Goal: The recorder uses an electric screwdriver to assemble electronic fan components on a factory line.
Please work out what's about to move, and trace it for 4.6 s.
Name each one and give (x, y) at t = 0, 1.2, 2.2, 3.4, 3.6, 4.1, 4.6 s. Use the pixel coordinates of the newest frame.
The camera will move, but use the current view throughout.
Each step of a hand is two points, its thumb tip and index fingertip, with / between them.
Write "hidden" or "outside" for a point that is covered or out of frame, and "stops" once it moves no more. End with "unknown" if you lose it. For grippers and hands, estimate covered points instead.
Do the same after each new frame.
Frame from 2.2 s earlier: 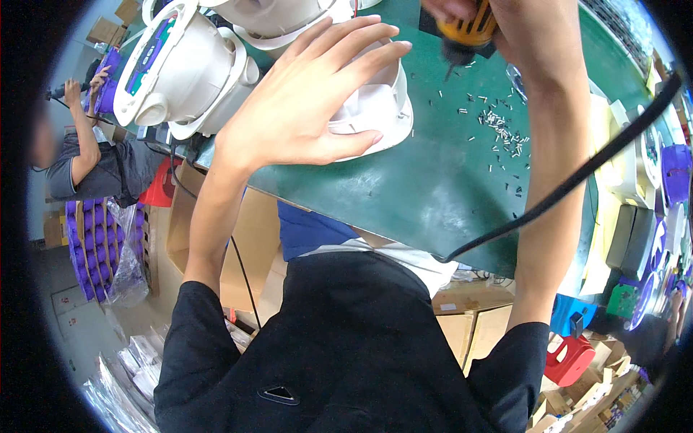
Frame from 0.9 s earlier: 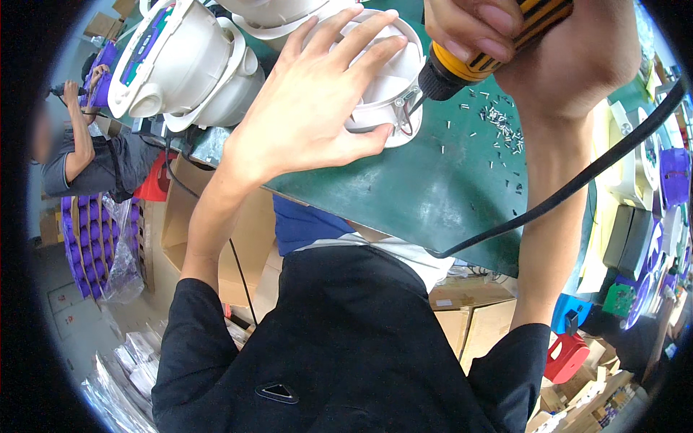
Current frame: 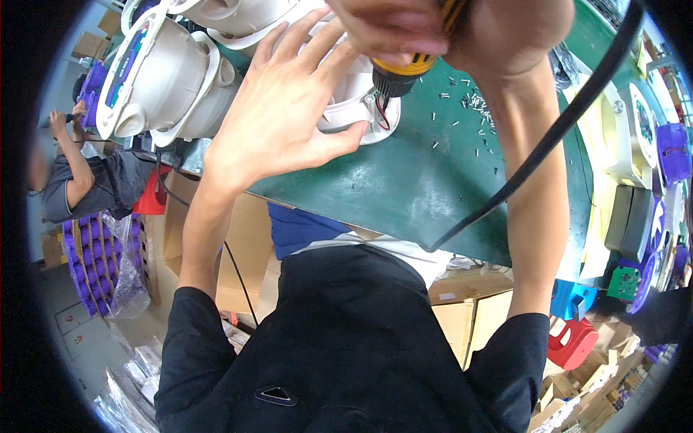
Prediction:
yellow corded electric screwdriver: (424, 38) outside outside outside outside stops
left hand: (357, 118)/(344, 56) (361, 66)/outside (344, 102)/(382, 31) stops

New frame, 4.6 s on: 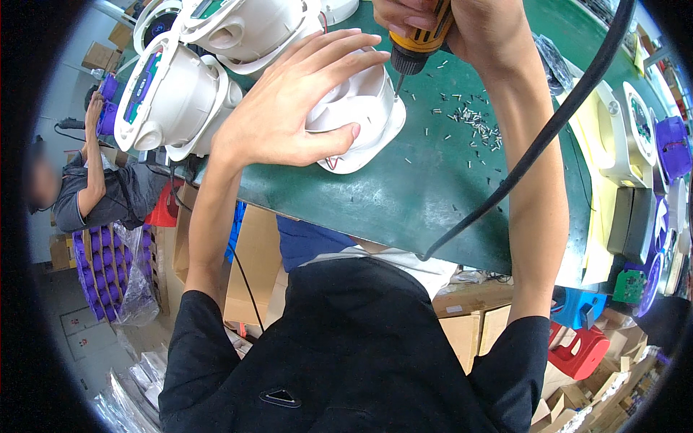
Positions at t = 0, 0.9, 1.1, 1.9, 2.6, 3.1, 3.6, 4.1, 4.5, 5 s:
yellow corded electric screwdriver: (422, 26) (454, 4) (480, 3) outside outside hidden hidden hidden hidden hidden
white fan housing with circuit board: (352, 105) (347, 102) (348, 112) (316, 121) (259, 163) (418, 20) outside (547, 10) outside outside
white fan housing with circuit board: (165, 93) (165, 93) (165, 93) (165, 93) (165, 93) (165, 93) (165, 93) (165, 93) (165, 93) (180, 84)
left hand: (342, 125)/(374, 57) (338, 122)/(379, 53) (314, 151)/(372, 93) (294, 169)/(273, 143) (267, 221)/(272, 202) (351, 112)/(366, 81) (554, 6)/(555, 3) (514, 15)/(505, 3) (537, 51)/(536, 21) (146, 87)/(157, 93)

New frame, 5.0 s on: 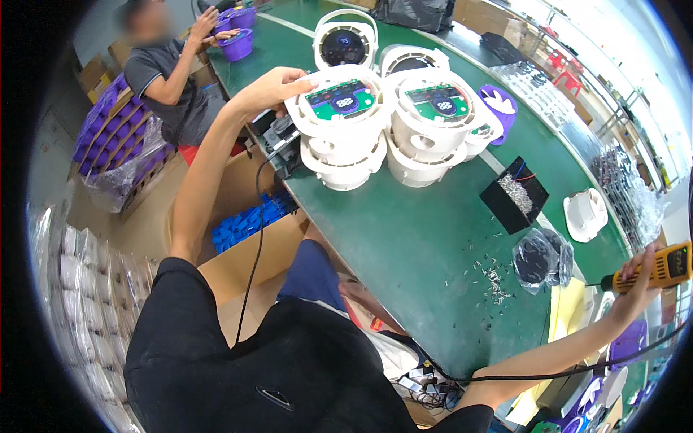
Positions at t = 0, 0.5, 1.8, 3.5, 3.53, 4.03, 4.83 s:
yellow corded electric screwdriver: (654, 271) (647, 276) (513, 174) (476, 171) (480, 174) (505, 183) (530, 191)
white fan housing with circuit board: (340, 110) (321, 80) (413, 257) (408, 251) stops
left hand: (312, 81)/(309, 90) (279, 61)/(294, 65) (387, 283)/(415, 240) (383, 245)/(406, 221) (384, 231)/(403, 213) (413, 218)/(419, 210) (416, 219)/(421, 208)
right hand: (647, 248)/(649, 244) (645, 251)/(646, 251) (525, 53)/(525, 96) (540, 82)/(490, 103) (533, 84)/(488, 109) (530, 95)/(513, 128) (579, 100)/(554, 110)

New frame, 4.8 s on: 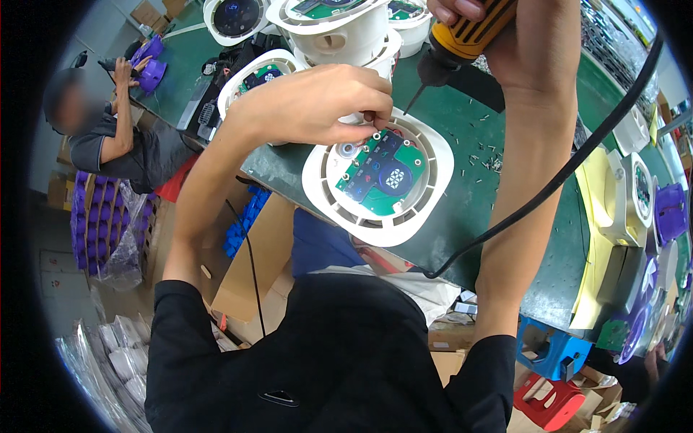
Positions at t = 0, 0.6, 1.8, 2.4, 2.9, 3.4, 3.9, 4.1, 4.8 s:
yellow corded electric screwdriver: (476, 24) (558, 36) (472, 36) hidden hidden hidden hidden hidden hidden
white fan housing with circuit board: (378, 175) (376, 175) (370, 160) (372, 160) (373, 157) (370, 157) (369, 158) (365, 153) (367, 130)
left hand: (371, 133)/(373, 118) (398, 119)/(394, 105) (406, 185)/(381, 108) (407, 185)/(384, 108) (401, 176)/(389, 110) (405, 157)/(408, 144) (441, 124)/(448, 95) (370, 221)/(391, 161) (304, 98)/(331, 103)

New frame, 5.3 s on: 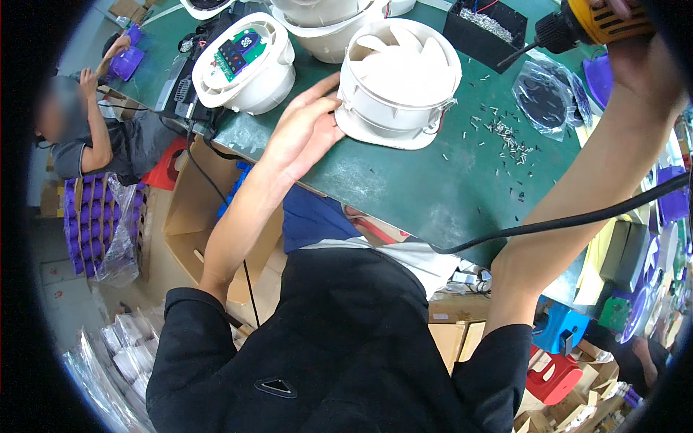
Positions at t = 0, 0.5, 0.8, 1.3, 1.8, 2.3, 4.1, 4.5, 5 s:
yellow corded electric screwdriver: hidden (551, 44) (533, 36) (525, 31) (520, 37) (534, 46) (515, 20) (524, 21) (529, 23)
left hand: (335, 95)/(349, 76) (424, 73)/outside (431, 73)/(441, 41) (425, 81)/(440, 38) (434, 76)/(439, 42) (438, 82)/(440, 42) (436, 76)/(433, 30) stops

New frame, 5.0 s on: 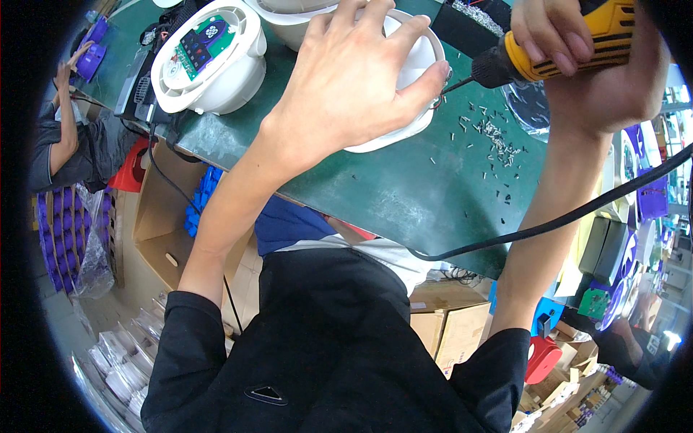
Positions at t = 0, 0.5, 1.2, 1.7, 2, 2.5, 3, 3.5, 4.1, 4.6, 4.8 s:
yellow corded electric screwdriver: (568, 45) (587, 46) (575, 59) (538, 44) (546, 48) (519, 38) (551, 42) (551, 41) (546, 41) (572, 28) (588, 36)
white fan housing with circuit board: (386, 81) (384, 81) (373, 92) (381, 77) stops
left hand: (426, 71)/(430, 23) (425, 72)/(428, 22) (393, 132)/(443, 64) (425, 61)/(428, 24) unknown

